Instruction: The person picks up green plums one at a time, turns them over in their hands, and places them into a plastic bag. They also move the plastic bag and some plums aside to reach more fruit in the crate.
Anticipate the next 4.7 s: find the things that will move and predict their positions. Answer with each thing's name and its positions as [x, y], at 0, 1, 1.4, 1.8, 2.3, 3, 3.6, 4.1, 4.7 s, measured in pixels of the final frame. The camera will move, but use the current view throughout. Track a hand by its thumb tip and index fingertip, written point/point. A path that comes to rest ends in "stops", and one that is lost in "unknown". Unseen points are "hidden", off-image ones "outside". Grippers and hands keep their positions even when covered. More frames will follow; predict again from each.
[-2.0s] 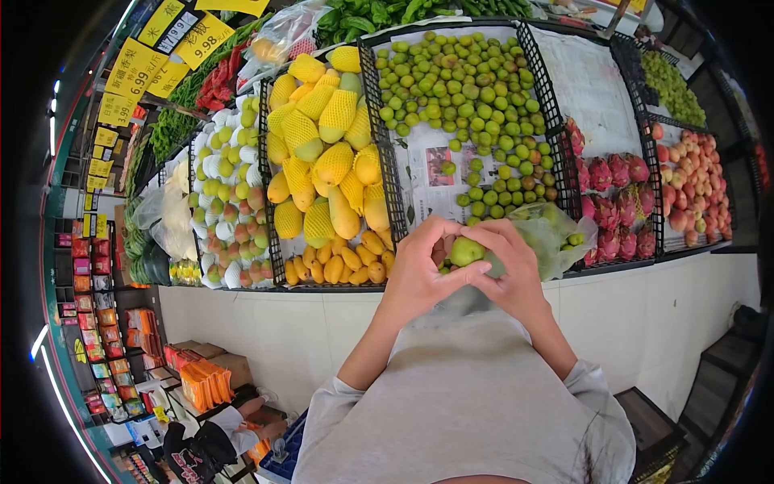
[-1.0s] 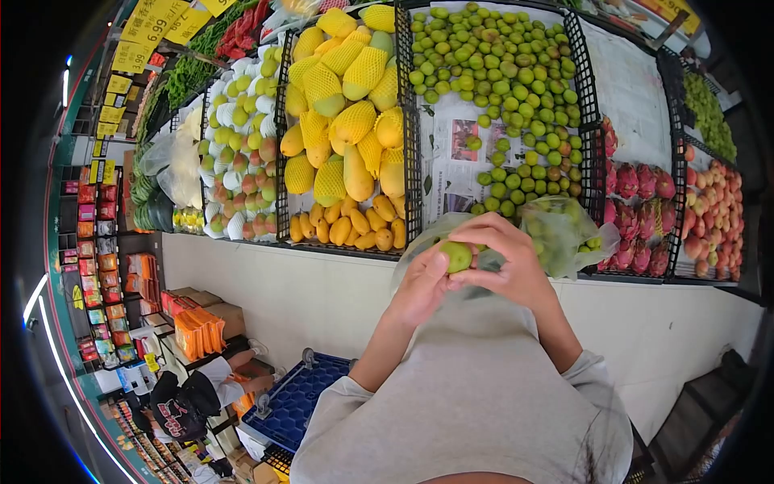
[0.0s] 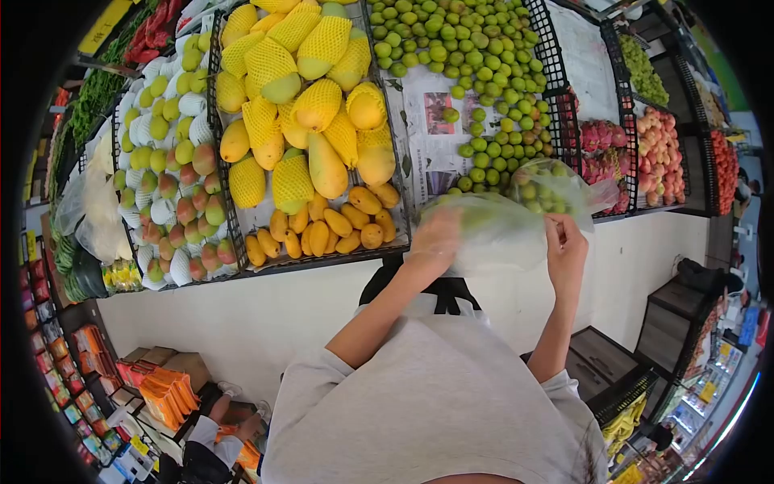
green plum: hidden hidden hidden [530, 107] [581, 187] [416, 261] [386, 273] [380, 268] [418, 241]
clear plastic bag of plums: [484, 234] [506, 214] stops
left hand: [452, 242]/[459, 218] [533, 135]/[527, 122] [484, 123]/[476, 105] [535, 120]/[525, 99] [581, 207]/[589, 169] [420, 282]/[398, 225] [361, 266]/[407, 265] [356, 267]/[391, 253] [425, 257]/[407, 224]
right hand: [548, 221]/[548, 220] [586, 221]/[588, 212] [610, 238]/[613, 228] [621, 230]/[622, 218] [596, 219]/[600, 187] [416, 279]/[407, 244] [387, 291]/[378, 258] [383, 284]/[372, 257] [419, 257]/[415, 229]

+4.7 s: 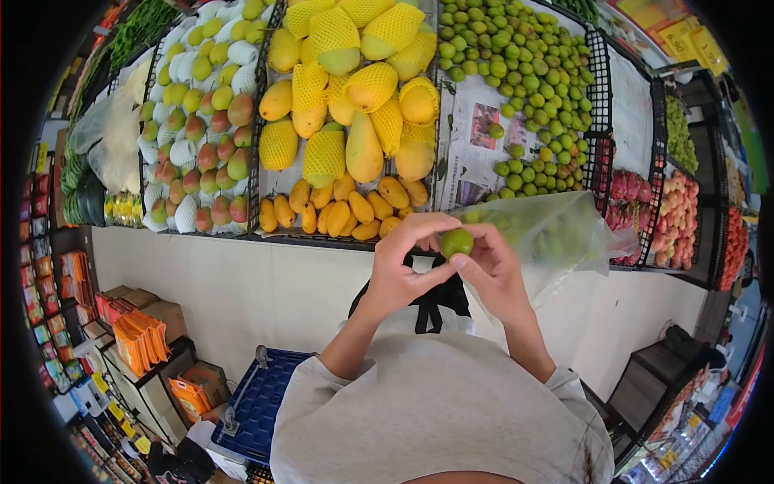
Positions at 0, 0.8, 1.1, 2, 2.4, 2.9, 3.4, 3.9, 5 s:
green plum: [456, 243] [570, 287] hidden hidden hidden hidden hidden hidden hidden
green plum: hidden hidden hidden hidden hidden [619, 165] [555, 245] [436, 273] hidden
left hand: [459, 260]/[452, 223] [583, 299]/[567, 287] [483, 238]/[479, 223] [528, 154]/[528, 142] [509, 154]/[516, 144] [619, 163]/[614, 150] [547, 244]/[543, 223] [403, 262]/[421, 246] [482, 74]/[505, 88]
right hand: [452, 259]/[454, 230] [573, 261]/[597, 245] [572, 270]/[585, 246] [602, 282]/[608, 260] [608, 283]/[614, 264] [627, 261]/[638, 245] [542, 266]/[572, 230] [429, 292]/[443, 258] [511, 340]/[521, 331]

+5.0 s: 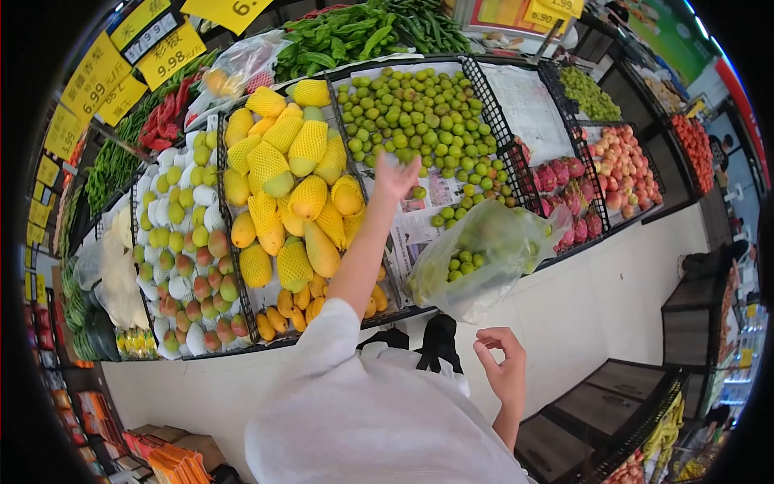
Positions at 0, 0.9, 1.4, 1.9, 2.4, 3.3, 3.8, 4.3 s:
yellow-green plum: hidden hidden [474, 187] [468, 186] [461, 173] [336, 317] [352, 315] [402, 315]
left hand: [383, 154]/[406, 156] [441, 220]/[437, 220] [462, 199]/[464, 187] [463, 191]/[466, 182] [458, 170]/[459, 164] [318, 309]/[327, 307] [350, 317]/[362, 299] [412, 323]/[407, 301]
right hand: [478, 345]/[482, 334] [519, 294]/[521, 287] [552, 263]/[552, 263] [570, 250]/[570, 250] [520, 257]/[523, 252] [341, 338]/[331, 306] [358, 329]/[351, 301] [402, 326]/[393, 305]

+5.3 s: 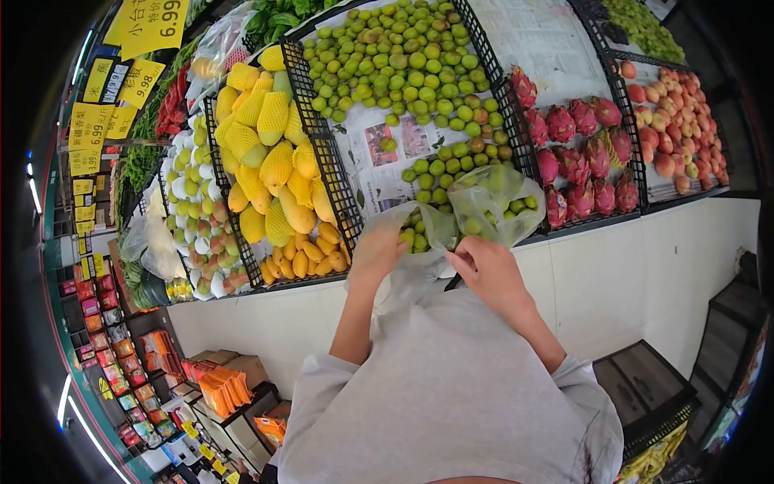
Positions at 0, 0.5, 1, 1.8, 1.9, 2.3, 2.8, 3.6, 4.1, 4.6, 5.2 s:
green plum: [409, 175] [409, 175] [423, 165] [258, 256] [253, 273] [251, 288] [272, 295] [318, 303] [402, 257] hidden hidden
clear plastic bag of plums: [418, 240] [405, 231] stops
left hand: [403, 245]/[399, 224] [400, 164]/[399, 153] [419, 174]/[423, 156] [260, 267]/[262, 241] [256, 284]/[255, 260] [248, 293]/[246, 271] [265, 286]/[287, 287] [326, 314]/[309, 291] [402, 268]/[406, 244] [407, 234]/[405, 211] [367, 287]/[351, 260]
right hand: [449, 258]/[465, 260] [464, 275]/[473, 270] [441, 308]/[454, 298] [279, 296]/[276, 269] [266, 293]/[262, 264] [262, 296]/[251, 275] [272, 304]/[264, 285] [320, 303]/[317, 289] [447, 268]/[460, 273] [504, 193]/[516, 194] [461, 149]/[454, 146]

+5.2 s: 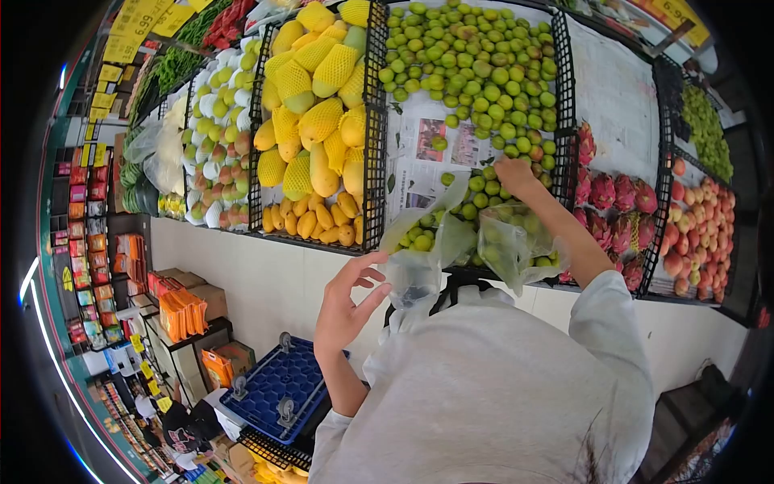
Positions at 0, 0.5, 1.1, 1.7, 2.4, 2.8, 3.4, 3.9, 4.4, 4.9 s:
green plum: hidden [481, 141] [282, 222] [269, 229] [280, 232] [312, 247] [429, 271] hidden hidden hidden
clear plastic bag of plums: [426, 242] [426, 242] [426, 242] [426, 242] [426, 242] [426, 242] [426, 240] [447, 247] [443, 237] [443, 237]
left hand: [391, 288]/[384, 256] [371, 258]/[370, 232] [267, 206]/[305, 226] [261, 214]/[290, 223] [280, 245]/[266, 221] [316, 259]/[306, 236] [427, 290]/[443, 267] [427, 237]/[428, 221] [452, 250]/[449, 223] [413, 272]/[415, 242]
right hand: [506, 176]/[500, 171] [480, 156]/[483, 132] [279, 240]/[278, 208] [262, 241]/[256, 215] [284, 241]/[291, 218] [308, 258]/[320, 236] [450, 267]/[472, 243] [462, 292]/[474, 263] [539, 250]/[545, 228] [522, 154]/[534, 147]

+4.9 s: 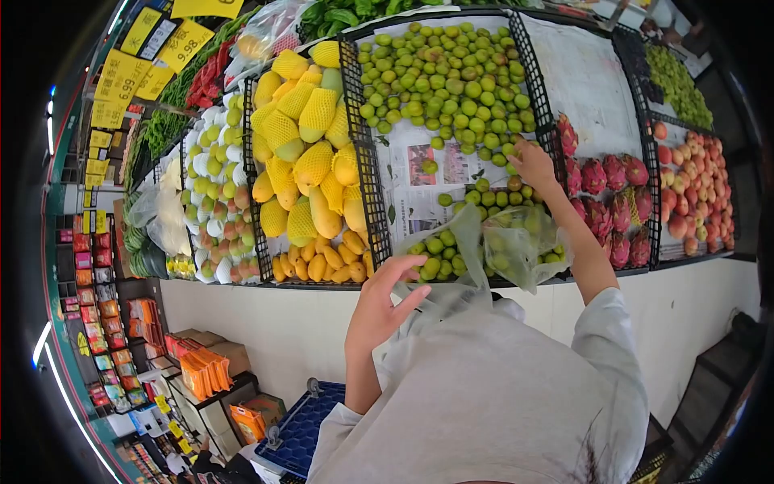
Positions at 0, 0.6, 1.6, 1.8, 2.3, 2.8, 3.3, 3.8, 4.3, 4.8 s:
green plum: hidden [505, 135] [291, 253] [301, 254] [388, 262] [440, 266] [446, 265] hidden hidden hidden
left hand: [427, 291]/[424, 262] [357, 288]/[353, 265] [280, 249]/[310, 252] [295, 258]/[320, 248] [380, 273]/[390, 250] [452, 283]/[445, 248] [449, 272]/[440, 255] [443, 262]/[438, 243] [370, 311]/[375, 287] [274, 282]/[269, 273]
right hand: [509, 160]/[519, 150] [502, 133]/[507, 135] [290, 268]/[277, 239] [301, 269]/[286, 241] [383, 277]/[381, 245] [483, 274]/[501, 242] [489, 282]/[488, 257] [499, 258]/[494, 245] [505, 175]/[508, 162] [514, 170]/[519, 159]

